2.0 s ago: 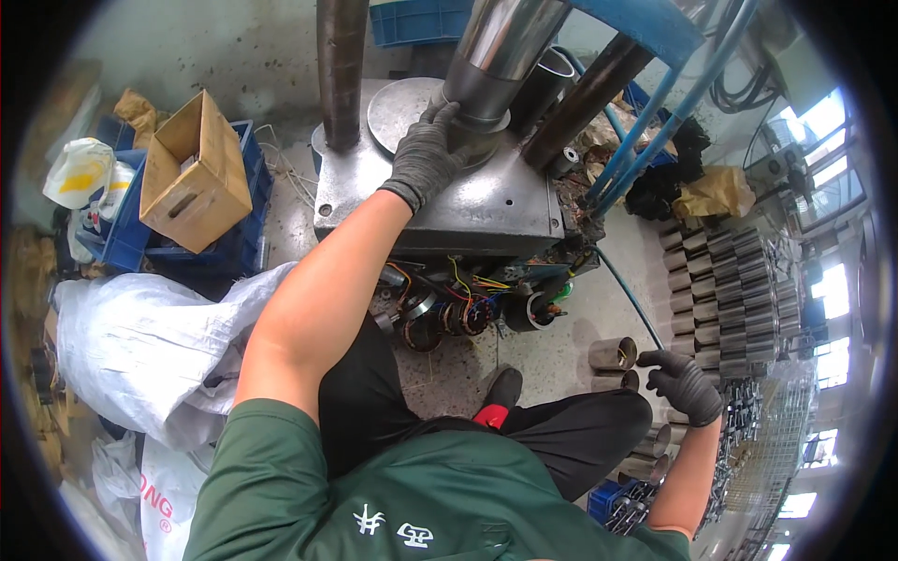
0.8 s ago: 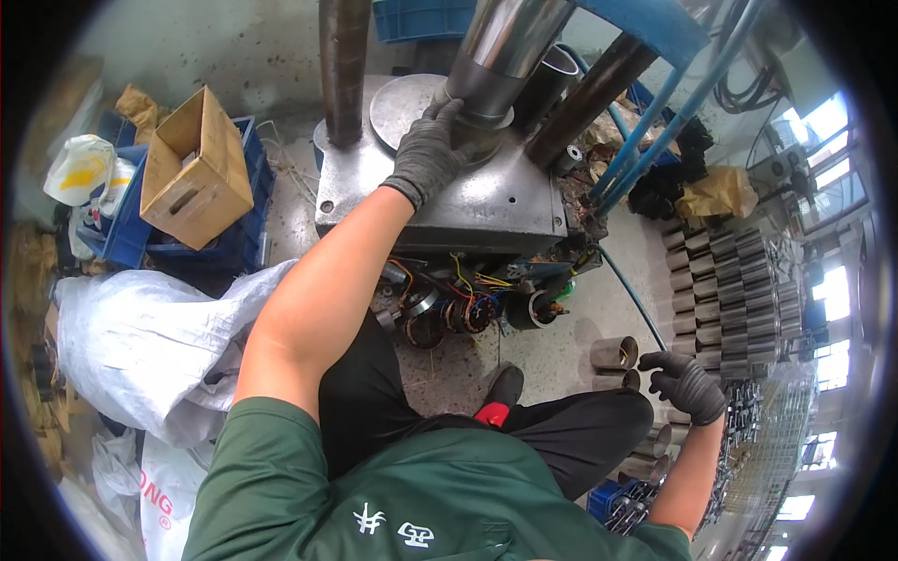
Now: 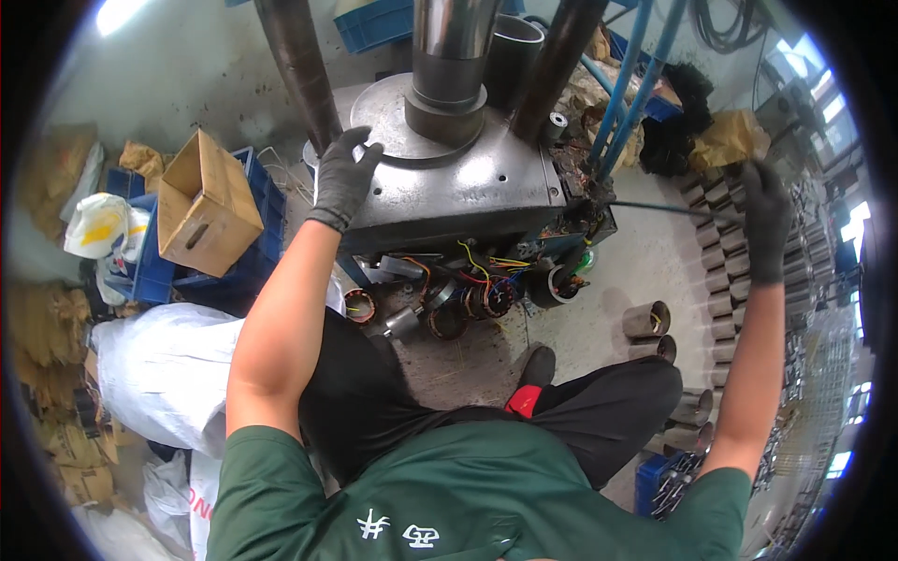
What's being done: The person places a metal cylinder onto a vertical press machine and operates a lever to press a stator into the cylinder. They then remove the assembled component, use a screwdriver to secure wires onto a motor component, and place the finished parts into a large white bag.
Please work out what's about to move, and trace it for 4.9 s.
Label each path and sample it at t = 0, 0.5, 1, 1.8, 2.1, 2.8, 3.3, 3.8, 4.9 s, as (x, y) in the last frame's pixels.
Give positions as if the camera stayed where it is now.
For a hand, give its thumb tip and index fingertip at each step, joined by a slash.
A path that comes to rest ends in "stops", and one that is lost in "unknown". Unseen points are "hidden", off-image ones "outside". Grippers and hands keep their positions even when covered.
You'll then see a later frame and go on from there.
shiny steel cylinder housing: (453, 24) (453, 24) (453, 24) (453, 24) (453, 24) (453, 24) (453, 24) (461, 21) (530, 221)
dull grey metal pressing sleeve: (448, 80) (448, 80) (448, 80) (448, 80) (448, 80) (448, 80) (448, 80) (448, 80) (455, 126)
press lever with ball knob: (676, 209) (675, 182) (677, 183) (675, 182) (675, 184) (676, 182) (688, 246) (690, 266) (690, 266)
left hand: (377, 147)/(363, 130) (421, 206)/(407, 170) (426, 185)/(421, 171) (406, 225)/(387, 180) (455, 256)/(473, 208) (480, 217)/(475, 176) (509, 239)/(520, 221) (492, 144)/(498, 150) (451, 118)/(445, 105)
right hand: (749, 169)/(750, 161) (727, 112)/(729, 109) (729, 114)/(728, 112) (727, 115)/(729, 109) (726, 115)/(726, 111) (722, 114)/(719, 113) (718, 232)/(722, 222) outside (534, 205)/(527, 183)

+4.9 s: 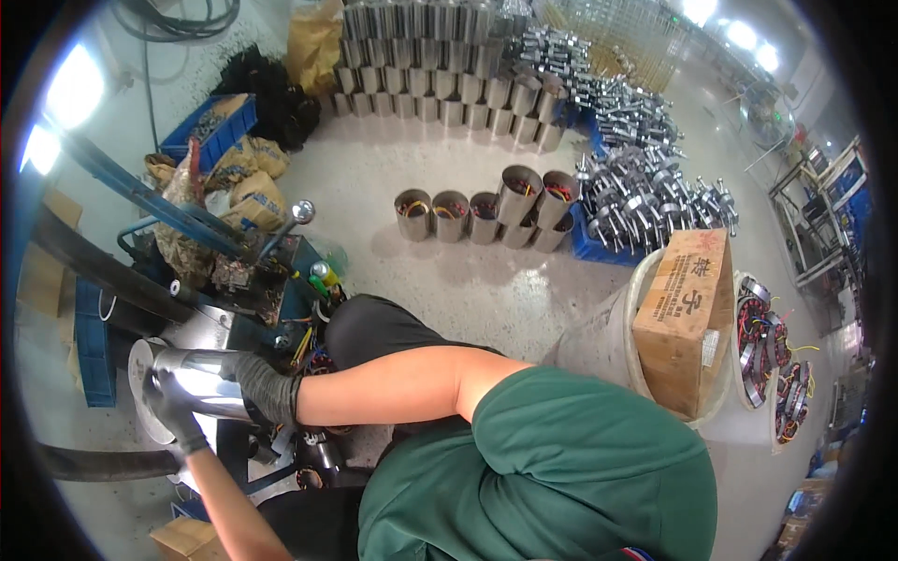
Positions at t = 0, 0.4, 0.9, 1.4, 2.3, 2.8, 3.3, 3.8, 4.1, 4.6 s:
shiny steel cylinder housing: (213, 383) (225, 383) (229, 368) (240, 370) (463, 200) (487, 192) (485, 189) (477, 192) stops
dull grey metal pressing sleeve: (166, 376) (166, 383) (176, 376) (184, 371) (211, 381) (209, 374) (219, 357) (197, 375) (196, 366) (122, 330)
left hand: (163, 370)/(156, 364) (162, 359)/(156, 363) (167, 348)/(167, 348) (163, 341)/(153, 352) (155, 348)/(149, 357) (152, 341)/(159, 343) (152, 342)/(143, 353) (191, 389)/(199, 384) (184, 377)/(203, 374) (138, 357)/(137, 330)
right hand: (209, 367)/(195, 364) (219, 389)/(228, 383) (228, 378)/(224, 387) (259, 379)/(259, 393) (450, 194)/(457, 194) (463, 189)/(472, 189) (449, 164)/(459, 153) (221, 384)/(216, 374) (203, 385)/(192, 376) (134, 369)/(127, 359)

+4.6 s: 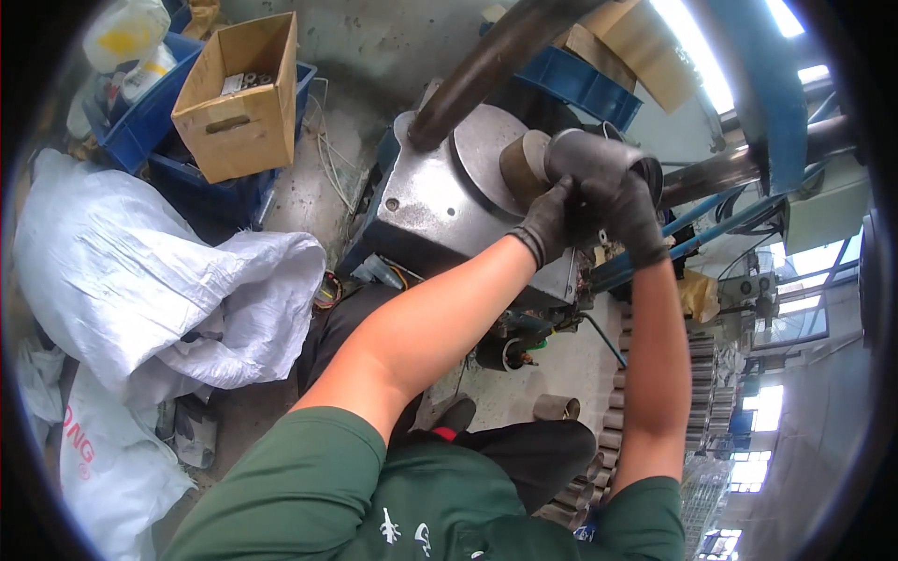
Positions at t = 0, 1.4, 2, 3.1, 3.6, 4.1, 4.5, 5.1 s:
dull grey metal pressing sleeve: (600, 165) (579, 151) (594, 190) stops
stator ring with copper coils and coloured wires: hidden (410, 345) (488, 380) (484, 407) (483, 406) (480, 405) (479, 405) (500, 372)
small silver rotor with shaft: hidden hidden hidden (381, 311) (370, 304) (412, 284) hidden hidden
left hand: (573, 175)/(594, 185) (525, 147)/(529, 158) (483, 329)/(476, 310) (368, 318)/(369, 306) (338, 323)/(357, 307) (389, 274)/(411, 272) (369, 279)/(378, 259) (368, 358)/(374, 344)
right hand: (585, 186)/(590, 174) (391, 313)/(392, 305) (496, 394)/(484, 364) (488, 432)/(486, 421) (484, 431)/(483, 420) (481, 429)/(476, 417) (481, 429)/(475, 419) (501, 391)/(496, 362)

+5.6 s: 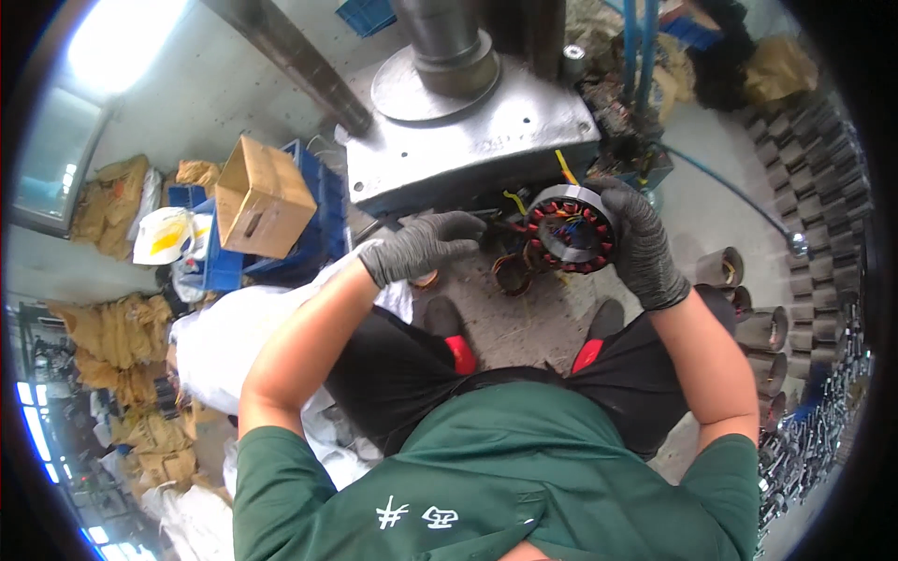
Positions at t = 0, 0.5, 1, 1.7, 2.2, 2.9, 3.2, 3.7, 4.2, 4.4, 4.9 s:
stator ring with copper coils and coloured wires: (571, 229) (556, 161) (527, 145) (463, 121) (493, 131) (483, 128) (472, 138) (461, 133) (474, 146) (473, 148) (485, 160)
thin metal screwdriver rod: hidden hidden hidden hidden (600, 126) (601, 113) (593, 115) (579, 144) (578, 143) (580, 142) (584, 153)
left hand: (468, 256)/(477, 226) (541, 203)/(534, 143) (506, 168)/(498, 123) (460, 138)/(452, 115) (485, 155)/(470, 127) (478, 146)/(472, 125) (453, 155)/(462, 142) (439, 154)/(446, 141) (447, 160)/(461, 142) (447, 157)/(458, 151) (456, 154)/(463, 161)
right hand: (612, 197)/(584, 183) (610, 130)/(566, 126) (556, 142)/(543, 135) (581, 123)/(597, 98) (611, 129)/(596, 124) (611, 110)/(600, 107) (623, 128)/(602, 105) (588, 146)/(572, 137) (587, 142)/(573, 132) (591, 141)/(575, 133) (578, 149)/(565, 143)

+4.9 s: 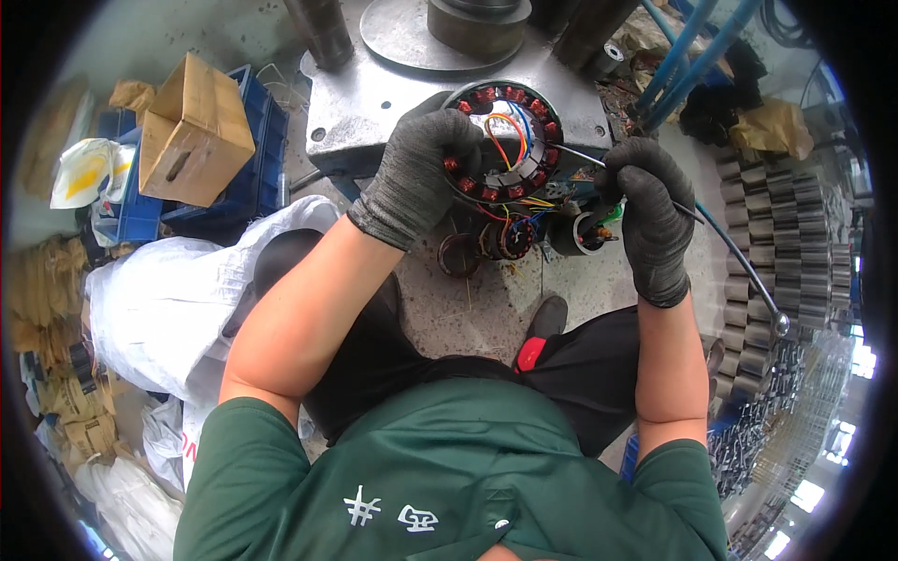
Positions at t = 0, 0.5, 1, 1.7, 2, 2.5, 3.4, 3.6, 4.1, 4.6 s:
stator ring with copper coils and coloured wires: (500, 143) (487, 143) (499, 157) (513, 177) (544, 120) (493, 139) (501, 144) (502, 149) (497, 152) (497, 158)
thin metal screwdriver rod: (629, 178) (613, 175) (581, 206) (594, 181) (614, 174) (640, 171) (590, 199) (580, 210) stops
left hand: (466, 126)/(469, 135) (466, 146)/(468, 141) (476, 140)/(487, 130) (500, 148)/(508, 108) (519, 137)/(511, 98) (467, 138)/(478, 103) (509, 139)/(480, 105) (513, 141)/(482, 107) (502, 146)/(476, 116) (490, 144)/(475, 115)
right hand: (627, 174)/(607, 157) (601, 171)/(583, 161) (563, 187)/(553, 176) (551, 182)/(540, 156) (577, 155)/(558, 137) (613, 159)/(597, 138) (580, 201)/(570, 178) (562, 196)/(551, 170) (553, 195)/(541, 175) (552, 189)/(542, 169)

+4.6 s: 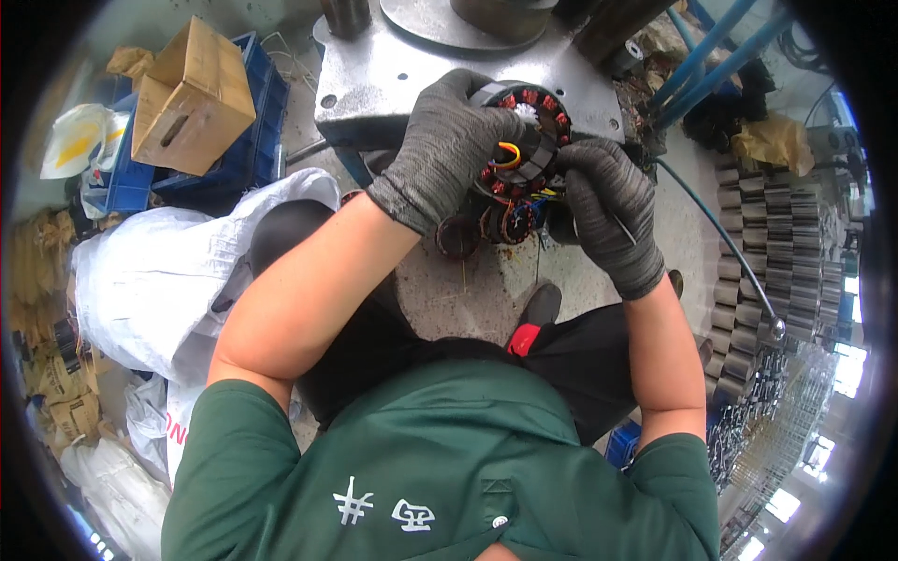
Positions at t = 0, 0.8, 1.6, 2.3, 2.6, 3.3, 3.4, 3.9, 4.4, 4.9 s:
stator ring with copper coils and coloured wires: (516, 139) (509, 146) (578, 163) (498, 93) (502, 100) (510, 113) (509, 112) (510, 112) (519, 116) (520, 111)
thin metal screwdriver rod: (599, 196) (618, 160) (626, 156) (635, 153) (633, 156) (612, 147) (625, 153) (629, 167) (623, 173) (620, 178)
left hand: (513, 124)/(496, 94) (499, 119)/(497, 121) (539, 194)/(587, 129) (474, 90)/(480, 92) (476, 96)/(487, 98) (475, 93)/(490, 102) (472, 94)/(487, 102) (477, 99)/(495, 103) (494, 102)/(499, 94) (514, 106)/(512, 92)
right hand: (574, 175)/(566, 154) (595, 157)/(589, 133) (615, 128)/(590, 131) (639, 158)/(621, 130) (629, 152)/(611, 132) (640, 153)/(614, 134) (641, 155)/(617, 135) (634, 166)/(609, 148) (625, 173)/(606, 157) (609, 174)/(600, 161)

